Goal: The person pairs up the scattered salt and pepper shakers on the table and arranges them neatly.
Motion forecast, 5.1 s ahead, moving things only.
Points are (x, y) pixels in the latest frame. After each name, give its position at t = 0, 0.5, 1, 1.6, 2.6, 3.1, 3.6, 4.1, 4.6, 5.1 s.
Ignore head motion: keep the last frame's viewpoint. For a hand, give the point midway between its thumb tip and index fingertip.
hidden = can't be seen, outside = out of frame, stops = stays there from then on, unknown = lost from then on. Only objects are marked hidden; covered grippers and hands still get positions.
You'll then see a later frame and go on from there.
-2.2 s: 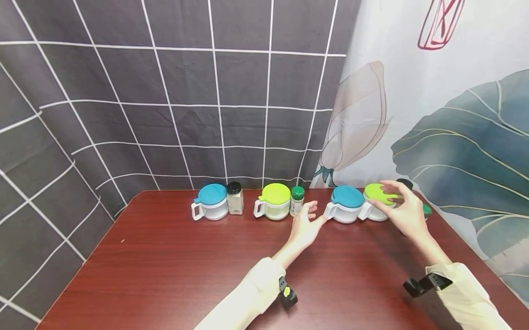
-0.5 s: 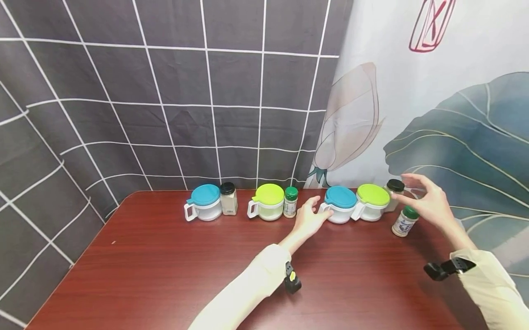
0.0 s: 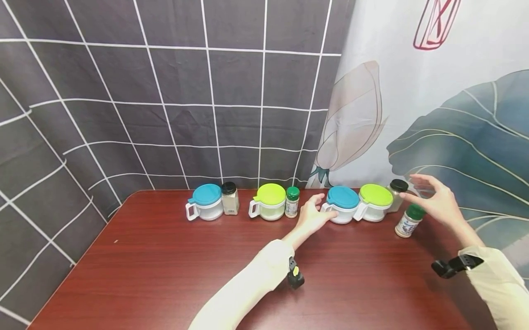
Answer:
right hand: (414, 186) (421, 186) (416, 187) (409, 188) (407, 193) (404, 193) (404, 196) (404, 197) stops

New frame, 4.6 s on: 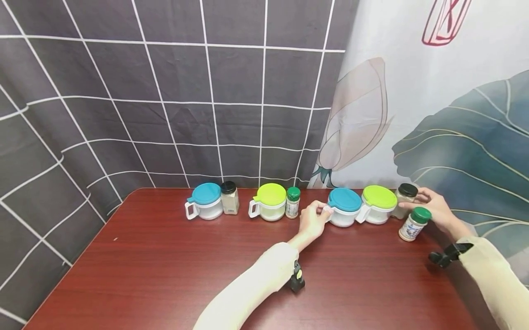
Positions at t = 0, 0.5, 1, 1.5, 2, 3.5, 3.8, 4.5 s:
white seasoning pot with blue lid: (344, 207) (341, 210) (338, 211) (333, 213) (329, 214) (315, 218) (312, 219) (300, 222)
square pepper shaker with black cap: (404, 200) (405, 200) (412, 199) (418, 195) (418, 193) (420, 186) (420, 182) (404, 180)
left hand: (334, 209) (332, 213) (329, 216) (324, 217) (319, 217) (302, 222) (298, 223) (285, 225)
right hand: (412, 202) (413, 200) (421, 197) (427, 193) (427, 192) (429, 182) (429, 179) (412, 178)

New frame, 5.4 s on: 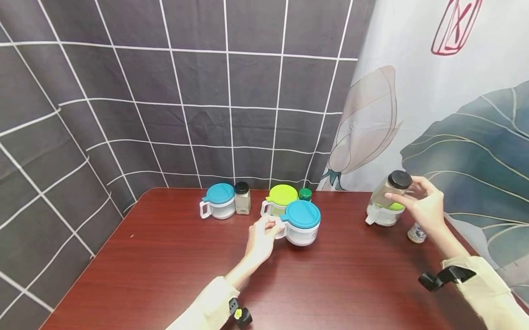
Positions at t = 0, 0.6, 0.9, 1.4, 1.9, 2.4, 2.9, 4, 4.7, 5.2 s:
white seasoning pot with blue lid: (302, 223) (296, 223) (291, 224) (278, 225) (266, 228) (256, 229) (247, 230) (234, 232) (229, 233) (226, 234)
square pepper shaker with black cap: (391, 191) (366, 201) (356, 203) (340, 207) (325, 216) (314, 217) (299, 220) (277, 227) (265, 226) (259, 229)
left hand: (286, 225) (279, 225) (274, 226) (262, 227) (249, 230) (239, 233) (230, 234) (218, 236) (213, 237) (210, 237)
right hand: (400, 188) (374, 199) (364, 202) (346, 206) (331, 214) (319, 215) (304, 218) (281, 225) (270, 223) (262, 227)

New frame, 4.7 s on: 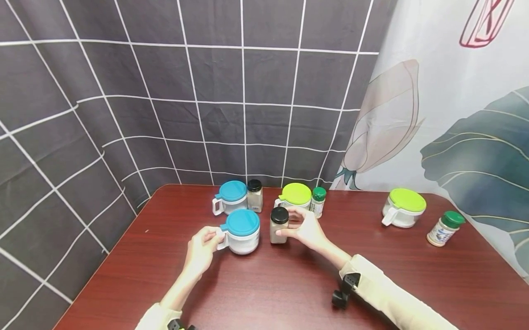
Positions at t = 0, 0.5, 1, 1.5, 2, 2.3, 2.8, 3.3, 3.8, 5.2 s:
white seasoning pot with blue lid: (242, 231) (239, 232) (237, 233) (238, 232) (237, 228) (235, 227) (231, 224) stops
square pepper shaker with black cap: (279, 225) (272, 228) (269, 228) (265, 226) (262, 224) (259, 222) (256, 218) stops
left hand: (226, 235) (223, 234) (222, 236) (223, 236) (221, 232) (220, 231) (216, 228) (214, 226) stops
right hand: (283, 222) (275, 226) (272, 226) (270, 225) (266, 223) (264, 221) (260, 218) (258, 216) stops

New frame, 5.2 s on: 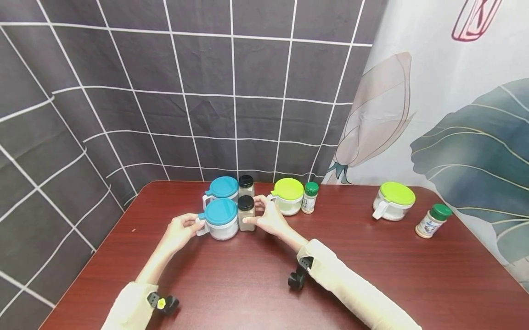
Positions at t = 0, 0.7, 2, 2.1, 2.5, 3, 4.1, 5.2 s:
left hand: (204, 223) (196, 206) (256, 224) (260, 226) (276, 234) (283, 234) (310, 239) (323, 223)
right hand: (250, 212) (249, 208) (269, 209) (273, 209) (287, 211) (305, 212) (344, 209) (369, 204)

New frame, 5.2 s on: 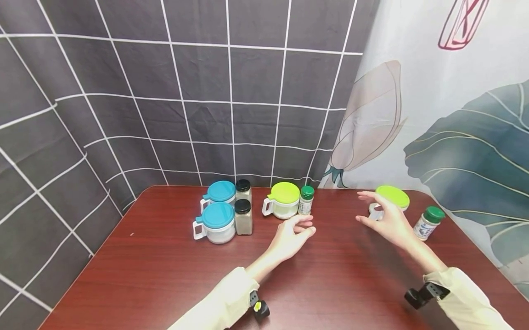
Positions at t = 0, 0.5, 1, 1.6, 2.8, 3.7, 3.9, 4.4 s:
left hand: (318, 225) (326, 219) (328, 215) (338, 211) (360, 213) (366, 209) (369, 209) (373, 206)
right hand: (363, 207) (376, 203) (386, 202) (401, 200) (428, 202) (439, 206) (439, 208) (439, 213)

